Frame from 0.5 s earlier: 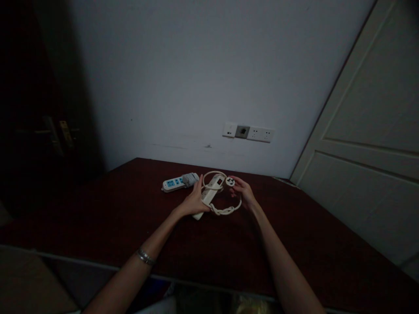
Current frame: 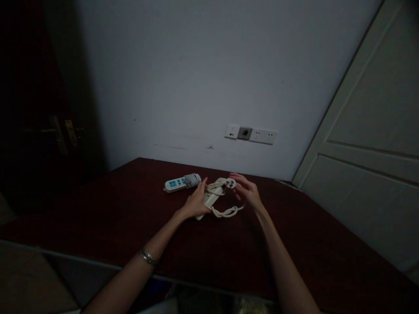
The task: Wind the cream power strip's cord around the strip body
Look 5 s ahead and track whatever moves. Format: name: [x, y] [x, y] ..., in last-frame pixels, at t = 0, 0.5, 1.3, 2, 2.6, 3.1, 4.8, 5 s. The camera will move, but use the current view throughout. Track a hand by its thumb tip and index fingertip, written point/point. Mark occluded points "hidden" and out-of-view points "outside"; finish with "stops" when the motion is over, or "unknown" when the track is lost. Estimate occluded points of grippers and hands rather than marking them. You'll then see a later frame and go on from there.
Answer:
cream power strip with cord: [211, 198] [212, 195] [214, 197] [220, 197] [219, 197] [218, 195] [203, 181] [209, 181]
left hand: [215, 213]/[207, 178] [215, 206]/[210, 176] [211, 208]/[214, 180] [210, 207]/[221, 185] [214, 208]/[220, 186] [213, 210]/[213, 182] [210, 195]/[198, 172] [213, 195]/[200, 171]
right hand: [235, 185]/[230, 178] [226, 191]/[218, 187] [230, 187]/[227, 185] [233, 183]/[233, 177] [229, 181]/[227, 180] [214, 154]/[209, 150] [229, 192]/[227, 201] [237, 183]/[236, 193]

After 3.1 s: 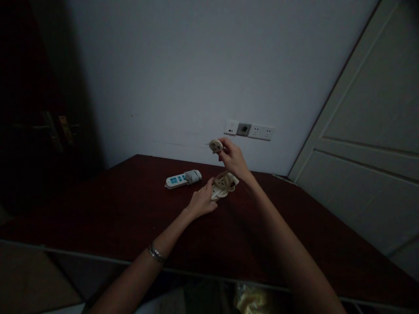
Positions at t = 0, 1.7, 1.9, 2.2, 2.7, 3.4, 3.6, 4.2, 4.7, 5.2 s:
cream power strip with cord: [221, 190] [205, 177] [211, 177] [223, 186] [214, 182] [218, 194] [218, 197] [216, 197] [213, 196] [211, 202]
left hand: [215, 204]/[214, 178] [212, 191]/[199, 168] [215, 191]/[202, 168] [225, 201]/[212, 171] [215, 194]/[203, 172] [204, 203]/[216, 188] [202, 202]/[218, 187] [206, 209]/[213, 182] [220, 194]/[228, 190] [217, 191]/[220, 191]
right hand: [217, 150]/[212, 146] [232, 187]/[230, 196] [238, 179]/[237, 187] [255, 176]/[258, 186] [248, 176]/[249, 187] [245, 164]/[248, 172] [236, 153]/[240, 161] [234, 153]/[237, 161] [240, 158]/[243, 163] [248, 165]/[252, 168]

